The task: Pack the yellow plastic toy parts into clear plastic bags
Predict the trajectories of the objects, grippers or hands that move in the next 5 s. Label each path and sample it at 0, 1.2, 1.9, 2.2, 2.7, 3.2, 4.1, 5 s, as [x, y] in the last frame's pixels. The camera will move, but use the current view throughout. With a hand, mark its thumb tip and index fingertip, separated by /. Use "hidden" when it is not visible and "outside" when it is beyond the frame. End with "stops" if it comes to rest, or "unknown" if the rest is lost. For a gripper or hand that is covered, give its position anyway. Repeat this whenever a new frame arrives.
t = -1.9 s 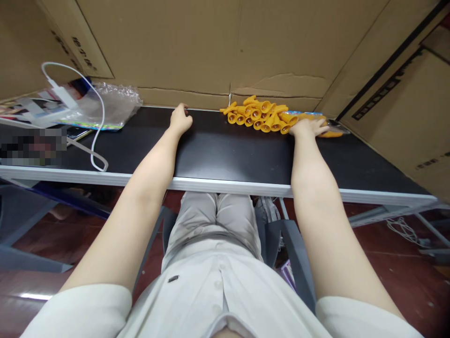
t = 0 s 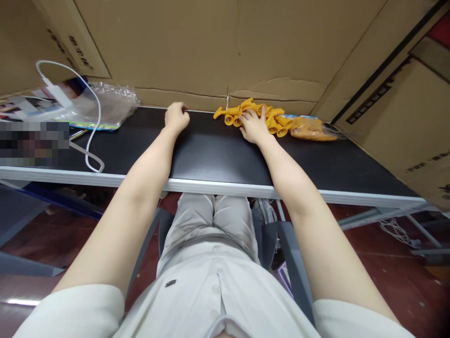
clear plastic bag with blue header: [105, 106] [105, 106] [114, 103] [116, 101] [147, 75] [186, 101] [190, 118] [185, 115]
left hand: [188, 116]/[190, 111] [106, 113]/[74, 105] [119, 125]/[112, 118] [119, 116]/[113, 113] [157, 97]/[156, 96] [178, 125]/[185, 126] [169, 120]/[178, 122] [169, 128]/[172, 123]
right hand: [240, 128]/[235, 117] [241, 129]/[235, 116] [242, 130]/[236, 116] [242, 130]/[236, 116] [241, 130]/[235, 116] [241, 129]/[235, 116] [241, 130]/[236, 116] [243, 122]/[239, 107]

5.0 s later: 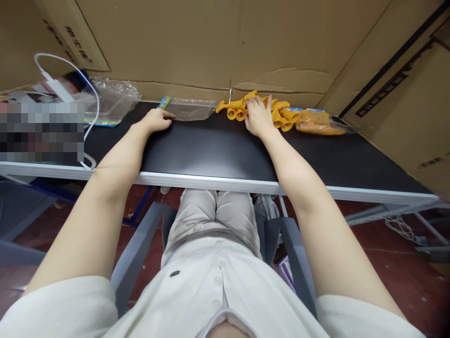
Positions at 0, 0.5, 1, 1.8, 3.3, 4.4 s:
yellow plastic toy horn: hidden hidden [231, 105] [221, 115] [219, 123] [220, 122]
left hand: [170, 123]/[173, 118] [173, 121]/[176, 120] [171, 122]/[172, 119] [167, 119]/[169, 120] [199, 124]/[202, 126] [202, 127]/[199, 129]
right hand: [246, 116]/[243, 100] [239, 110]/[234, 94] [238, 111]/[239, 101] [223, 118]/[226, 109] [226, 130]/[225, 121] [225, 131]/[226, 121]

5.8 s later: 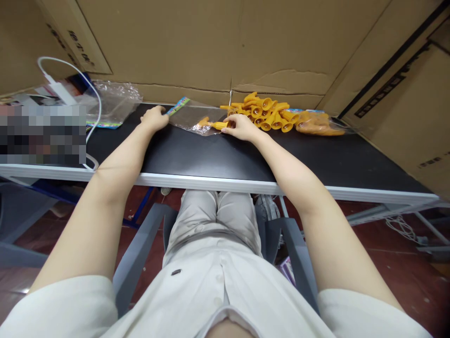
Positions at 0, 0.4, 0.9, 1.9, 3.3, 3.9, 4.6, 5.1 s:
clear plastic bag with blue header: [197, 117] [196, 118] [199, 108] [221, 123] [225, 123] [225, 124] [220, 123] [204, 120]
yellow plastic toy horn: [214, 124] [213, 123] [211, 115] [207, 121] [212, 119] [211, 123] [208, 129] [189, 124]
left hand: [170, 120]/[169, 113] [167, 119]/[167, 111] [171, 108]/[170, 100] [190, 118]/[192, 111] [194, 125]/[204, 112] [202, 130]/[206, 123] [196, 130]/[210, 121] [182, 118]/[187, 118]
right hand: [219, 132]/[221, 126] [218, 130]/[220, 123] [215, 123]/[218, 114] [214, 130]/[216, 126] [213, 128]/[220, 126] [216, 131]/[216, 128] [210, 137]/[209, 129] [220, 122]/[218, 114]

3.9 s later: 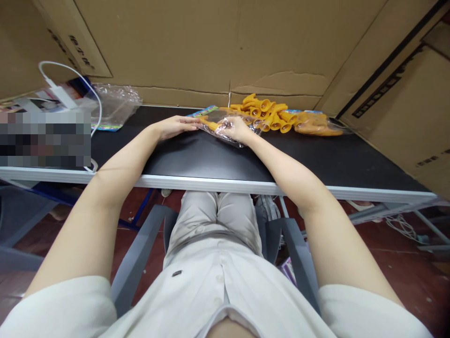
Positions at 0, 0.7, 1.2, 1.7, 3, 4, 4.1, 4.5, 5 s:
clear plastic bag with blue header: [224, 125] [219, 124] [203, 121] [194, 118] [192, 118] [197, 121] [201, 123] [204, 126] [199, 125]
yellow plastic toy horn: [210, 124] [207, 130] [189, 125] [178, 123] [179, 123] [183, 125] [185, 127] stops
yellow plastic toy horn: hidden hidden hidden hidden [235, 102] [214, 122] [213, 120] [212, 120] [208, 122]
left hand: [202, 131]/[205, 124] [196, 132]/[209, 122] [181, 119]/[186, 120] [172, 116]/[171, 120] [173, 116]/[173, 118] [175, 117]/[175, 122] [179, 116]/[179, 122] [183, 121]/[180, 127] [187, 118]/[181, 122]
right hand: [216, 132]/[215, 129] [210, 138]/[208, 130] [219, 123]/[217, 115] [234, 125]/[232, 108] [235, 113]/[236, 106] [221, 126]/[220, 117] [220, 126]/[219, 117] [216, 125]/[220, 117] [216, 132]/[220, 132]

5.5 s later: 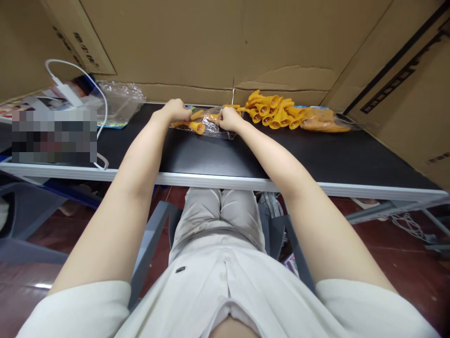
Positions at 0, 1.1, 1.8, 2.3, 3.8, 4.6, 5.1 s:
yellow plastic toy horn: [207, 115] [205, 113] [204, 113] [204, 112] [195, 111] stops
left hand: [189, 115]/[186, 120] [189, 113]/[189, 116] [189, 112]/[189, 117] [189, 113]/[188, 117] [182, 114]/[182, 117] [175, 114]/[175, 116] [176, 114]/[176, 116]
right hand: [211, 124]/[215, 122] [214, 120]/[214, 124] [215, 118]/[213, 121] [216, 122]/[211, 121] [202, 128]/[196, 127] [232, 119]/[225, 117] [226, 110]/[224, 105]

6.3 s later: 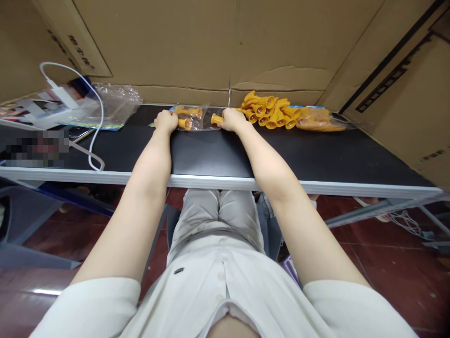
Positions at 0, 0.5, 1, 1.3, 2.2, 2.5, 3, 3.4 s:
yellow plastic toy horn: [182, 123] [182, 123] [187, 125] [192, 127] [193, 128] [193, 128] [194, 128] hidden
yellow plastic toy horn: [190, 112] [189, 112] [193, 112] [196, 115] [199, 118] [197, 118] [195, 112] hidden
yellow plastic toy horn: [221, 120] [223, 121] [220, 115] [217, 116] [217, 117] [214, 117] [208, 119] [207, 117]
left hand: [173, 115]/[173, 118] [173, 115]/[173, 118] [177, 113]/[178, 116] [187, 110]/[186, 111] [193, 111]/[194, 119] [187, 105]/[190, 111] [184, 102]/[187, 106] unknown
right hand: [220, 126]/[221, 119] [230, 125]/[225, 119] [228, 118]/[224, 114] [224, 117]/[224, 114] [228, 120]/[226, 116] [224, 119]/[221, 117] [213, 121]/[211, 116] [220, 121]/[212, 120]

